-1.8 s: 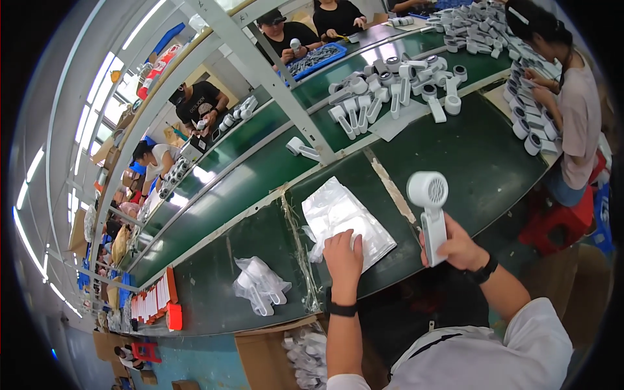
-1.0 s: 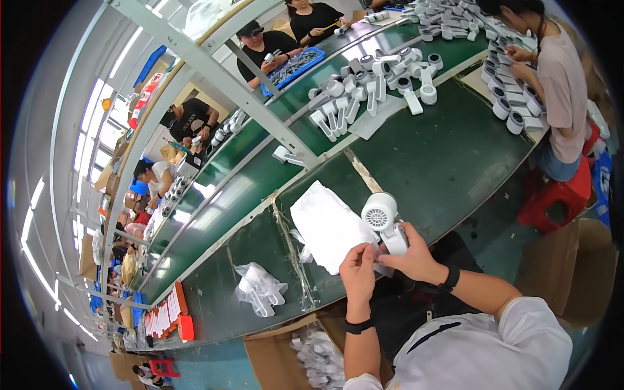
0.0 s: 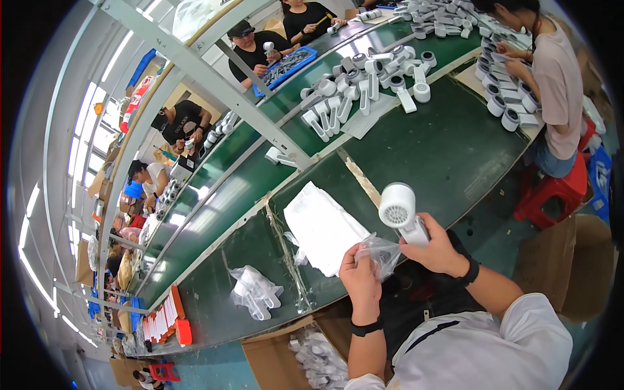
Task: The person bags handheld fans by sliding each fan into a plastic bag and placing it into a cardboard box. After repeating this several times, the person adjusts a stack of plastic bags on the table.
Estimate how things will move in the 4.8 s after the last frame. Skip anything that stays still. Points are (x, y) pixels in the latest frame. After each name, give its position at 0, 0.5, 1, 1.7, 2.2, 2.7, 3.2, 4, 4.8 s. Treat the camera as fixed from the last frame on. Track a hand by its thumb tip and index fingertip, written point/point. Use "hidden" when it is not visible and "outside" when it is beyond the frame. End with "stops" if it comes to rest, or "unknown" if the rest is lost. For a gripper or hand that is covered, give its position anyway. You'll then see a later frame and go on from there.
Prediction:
white handheld fan: (404, 215) (413, 274) (399, 249) (399, 241) (399, 222) (370, 245) (255, 306) (242, 298) (241, 305)
clear plastic bag: (378, 256) (387, 245) (380, 242) (381, 230) (397, 221) (375, 244) (260, 304) (240, 300) (241, 305)
left hand: (363, 247)/(363, 244) (386, 243)/(384, 236) (380, 247)/(376, 241) (384, 251)/(385, 239) (414, 262)/(417, 250) (384, 255)/(379, 239) (271, 317)/(262, 314) (254, 297)/(246, 299) (309, 283)/(312, 283)
right hand: (406, 243)/(410, 220) (431, 276)/(407, 239) (412, 261)/(400, 237) (405, 252)/(396, 234) (404, 232)/(411, 203) (400, 241)/(392, 230) (391, 248)/(389, 247) (390, 248)/(389, 244) (321, 142)/(322, 129)

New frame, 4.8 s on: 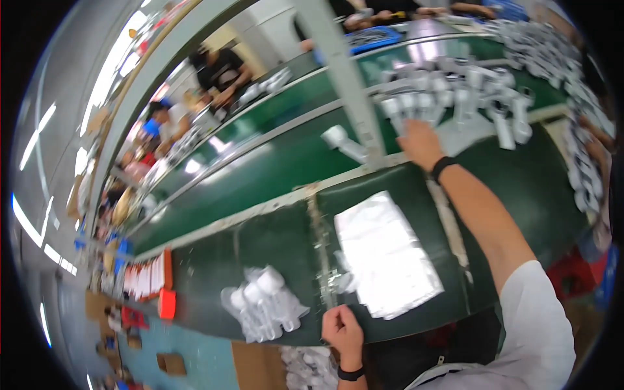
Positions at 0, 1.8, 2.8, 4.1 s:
white handheld fan: (395, 115) (491, 293) (484, 295) (466, 332)
clear plastic bag: hidden (385, 250) (405, 280) (442, 295)
left hand: (342, 307)/(345, 308) (395, 275)/(389, 273) (418, 285)/(416, 285) (444, 290)/(442, 288)
right hand: (400, 140)/(407, 125) (481, 315)/(478, 295) (460, 323)/(466, 298) (477, 335)/(468, 288)

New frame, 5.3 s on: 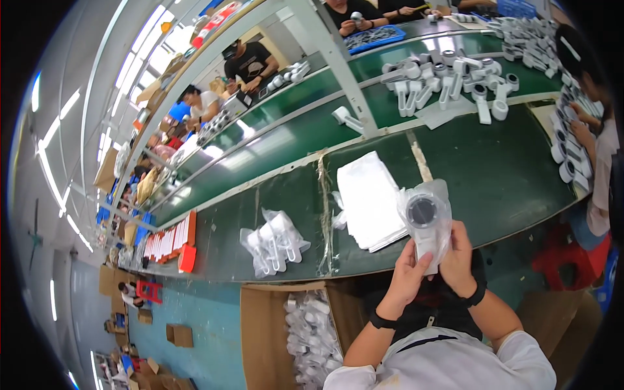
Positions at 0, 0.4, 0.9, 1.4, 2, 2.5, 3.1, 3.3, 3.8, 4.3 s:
white handheld fan: (259, 249) (259, 249) (259, 249) (259, 249) (255, 244) (253, 245) (251, 244) (246, 250) (245, 341) (297, 377)
clear plastic bag: (259, 249) (259, 249) (259, 249) (259, 249) (255, 244) (253, 245) (251, 244) (246, 250) (245, 341) (297, 377)
white handheld fan: (424, 226) (324, 241) (246, 261) (250, 253) (249, 254) (247, 255) (248, 254) (243, 261) (245, 351) (301, 386)
clear plastic bag: (427, 222) (333, 240) (246, 259) (250, 253) (249, 254) (247, 255) (248, 254) (243, 261) (245, 351) (301, 386)
bunch of bagged white fans: (280, 240) (280, 240) (280, 240) (274, 238) (270, 239) (268, 240) (266, 242) (259, 247) (249, 338) (300, 374)
left hand: (426, 253)/(423, 235) (335, 268)/(333, 259) (253, 269)/(244, 270) (296, 239)/(271, 244) (290, 246)/(274, 252) (286, 247)/(272, 252) (286, 247)/(271, 252) (280, 254)/(263, 260) (267, 344)/(259, 356) (312, 371)/(313, 382)
right hand: (438, 237)/(438, 228) (416, 260)/(414, 255) (425, 241)/(425, 239) (429, 238)/(430, 238) (426, 239)/(426, 239) (428, 241)/(429, 241) (429, 239)/(430, 239) (429, 239)/(431, 239) (432, 239)/(432, 238) (440, 229)/(442, 228)

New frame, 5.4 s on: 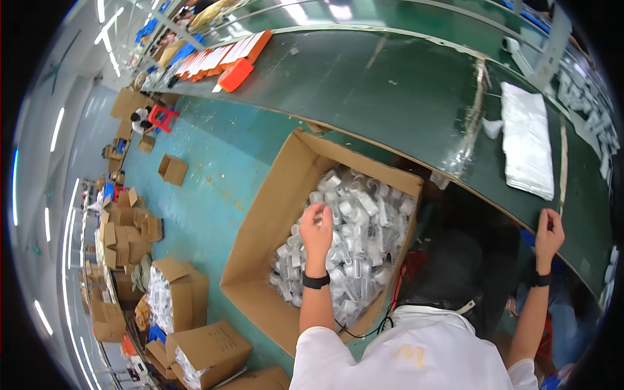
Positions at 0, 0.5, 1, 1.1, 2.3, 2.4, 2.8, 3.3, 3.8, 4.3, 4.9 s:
white handheld fan: (609, 162) (609, 162) (609, 162) (609, 162) (609, 162) (609, 162) (609, 162) (609, 162) (609, 162) (605, 160) (610, 201)
left hand: (326, 207)/(322, 202) (356, 196)/(352, 187) (366, 208)/(365, 200) (365, 205)/(363, 198) (454, 132)/(449, 129) (456, 134)/(451, 130) (452, 135)/(448, 133) (443, 128)/(438, 129) (439, 135)/(433, 134) (437, 139)/(434, 140) (522, 159)/(520, 149)
right hand: (545, 211)/(545, 211) (541, 211)/(542, 211) (539, 214)/(541, 216) (538, 214)/(539, 216) (536, 215)/(537, 218) (536, 214)/(537, 217) (535, 216)/(536, 220) (532, 217)/(534, 220) (596, 178)/(601, 178) (598, 169)/(602, 172) (591, 224)/(592, 195)

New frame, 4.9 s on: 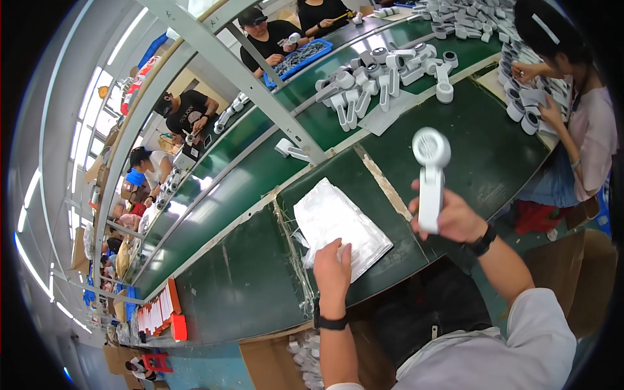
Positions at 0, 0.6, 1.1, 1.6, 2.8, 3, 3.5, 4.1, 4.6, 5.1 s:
white handheld fan: (431, 174) (416, 226) (398, 233) (392, 210) (396, 254) (395, 248) (384, 237) (321, 274) (260, 289) (260, 285)
clear plastic bag: (343, 226) (343, 232) (356, 243) (367, 255) (361, 252) (377, 244) (387, 240) (328, 272) (261, 289) (261, 285)
left hand: (347, 247)/(340, 242) (342, 241)/(342, 241) (355, 247)/(357, 247) (354, 250)/(359, 252) (375, 251)/(373, 245) (395, 255)/(395, 247) (374, 267)/(361, 256) (342, 289)/(339, 274) (276, 301)/(261, 303) (277, 304)/(265, 306)
right hand: (435, 217)/(418, 190) (411, 262)/(401, 245) (392, 276)/(387, 258) (388, 242)/(390, 219) (408, 270)/(397, 242) (398, 262)/(394, 234) (396, 249)/(390, 228) (367, 270)/(364, 262) (318, 208)/(318, 195) (304, 161)/(299, 145)

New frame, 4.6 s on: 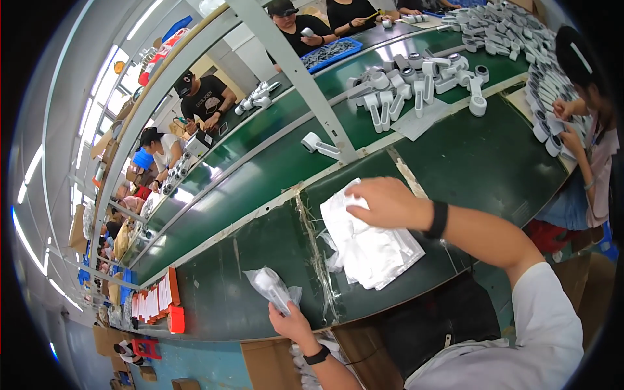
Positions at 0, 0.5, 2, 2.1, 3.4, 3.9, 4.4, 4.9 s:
white handheld fan: (319, 145) (316, 144) (438, 238) (432, 238) (402, 213) (405, 201) (422, 275) (405, 261)
clear plastic bag: hidden hidden (370, 233) (371, 235) (381, 255) (387, 259) (396, 259) (385, 272)
left hand: (287, 303)/(271, 304) (289, 307)/(275, 308) (376, 253)/(374, 251) (380, 252)/(378, 249) (369, 242)/(371, 240) (368, 251)/(363, 245) (374, 242)/(373, 238) (367, 249)/(367, 246)
right hand: (353, 209)/(351, 195) (329, 159)/(325, 141) (438, 273)/(432, 244) (434, 273)/(428, 245) (395, 246)/(399, 229) (402, 236)/(405, 221) (440, 282)/(423, 236) (417, 270)/(400, 243)

